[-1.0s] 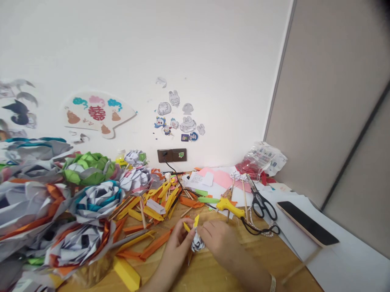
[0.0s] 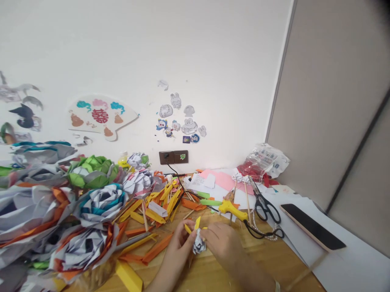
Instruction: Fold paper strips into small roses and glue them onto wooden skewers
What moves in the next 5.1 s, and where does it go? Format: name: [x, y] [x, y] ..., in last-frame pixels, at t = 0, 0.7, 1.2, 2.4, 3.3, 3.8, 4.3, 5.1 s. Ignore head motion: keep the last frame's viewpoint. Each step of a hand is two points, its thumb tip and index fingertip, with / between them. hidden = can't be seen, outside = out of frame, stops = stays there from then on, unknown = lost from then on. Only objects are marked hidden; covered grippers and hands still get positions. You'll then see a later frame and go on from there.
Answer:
small white paper rose with yellow petals: [199, 242] [198, 242] [198, 242] [199, 241] [197, 232] [198, 231] stops
left hand: [196, 230]/[195, 227] [197, 231]/[195, 227] [197, 230]/[195, 227] [197, 229]/[195, 225] [192, 224]/[196, 219] stops
right hand: [204, 233]/[202, 238] [203, 232]/[202, 237] [204, 232]/[204, 239] [204, 233]/[199, 229] [205, 228]/[205, 231] [206, 224]/[206, 225] [205, 226]/[199, 217] [208, 225]/[205, 230]

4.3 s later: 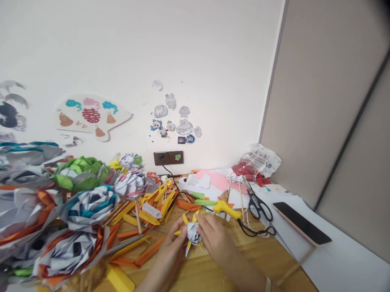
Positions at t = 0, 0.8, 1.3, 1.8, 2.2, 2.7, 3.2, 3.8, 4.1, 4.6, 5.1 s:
right hand: [199, 227]/[194, 218] [202, 225]/[199, 231] [201, 227]/[198, 229] [200, 229]/[196, 230] [201, 226]/[197, 231] [199, 230]/[195, 232] [199, 227]/[201, 234] [202, 226]/[200, 233] [200, 226]/[201, 222] [200, 227]/[201, 232] [202, 227]/[199, 232]

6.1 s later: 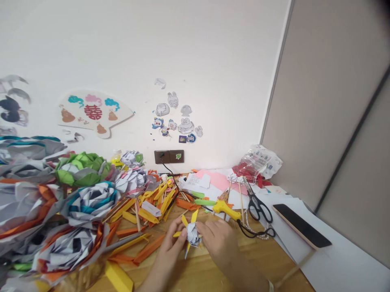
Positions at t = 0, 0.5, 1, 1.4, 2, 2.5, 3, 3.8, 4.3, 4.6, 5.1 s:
right hand: [202, 226]/[197, 227] [210, 220]/[205, 215] [204, 224]/[200, 227] [203, 221]/[202, 229] [201, 224]/[200, 232] [202, 222]/[201, 229] [200, 225]/[198, 229] [201, 224]/[198, 230] [201, 223]/[201, 223] [202, 222]/[201, 227] [203, 225]/[199, 228]

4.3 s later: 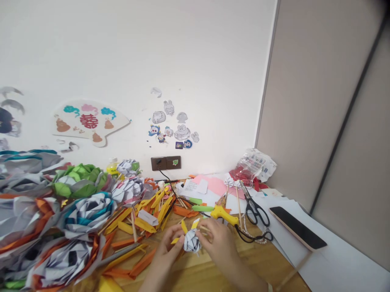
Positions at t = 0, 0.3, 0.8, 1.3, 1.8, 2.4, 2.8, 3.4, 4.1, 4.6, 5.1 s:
small white paper rose with yellow petals: [192, 241] [192, 239] [193, 239] [193, 239] [193, 239] [186, 231] [190, 233] [192, 241] stops
left hand: [187, 234]/[185, 228] [186, 235]/[185, 228] [186, 235]/[185, 228] [187, 235]/[184, 228] [187, 236]/[184, 230] [180, 230]/[174, 216] [188, 237]/[178, 232] [192, 244]/[187, 226] [186, 236]/[190, 232] stops
right hand: [199, 231]/[198, 231] [199, 229]/[199, 234] [201, 232]/[197, 236] [202, 232]/[196, 235] [202, 231]/[196, 234] [208, 224]/[203, 219] [203, 229]/[199, 231] [198, 230]/[197, 232] [201, 226]/[200, 231] [200, 231]/[200, 240] [200, 231]/[199, 238]

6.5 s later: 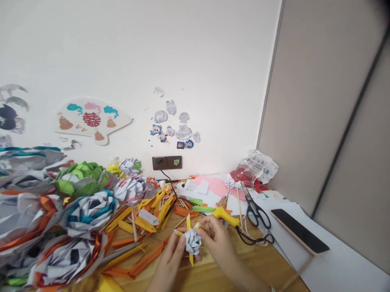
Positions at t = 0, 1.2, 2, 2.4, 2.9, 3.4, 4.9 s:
right hand: [200, 230]/[199, 229] [201, 229]/[198, 232] [200, 229]/[199, 235] [202, 232]/[197, 237] [201, 230]/[199, 235] [202, 230]/[197, 235] [199, 236]/[195, 241]

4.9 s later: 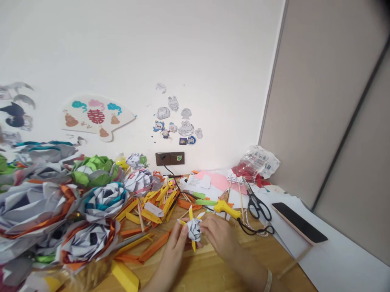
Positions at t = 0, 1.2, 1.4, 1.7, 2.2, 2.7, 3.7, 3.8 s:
right hand: [202, 226]/[199, 230] [203, 223]/[197, 223] [203, 223]/[197, 224] [204, 224]/[197, 223] [202, 223]/[198, 227] [202, 224]/[199, 224] [211, 217]/[206, 219] [207, 220]/[204, 221]

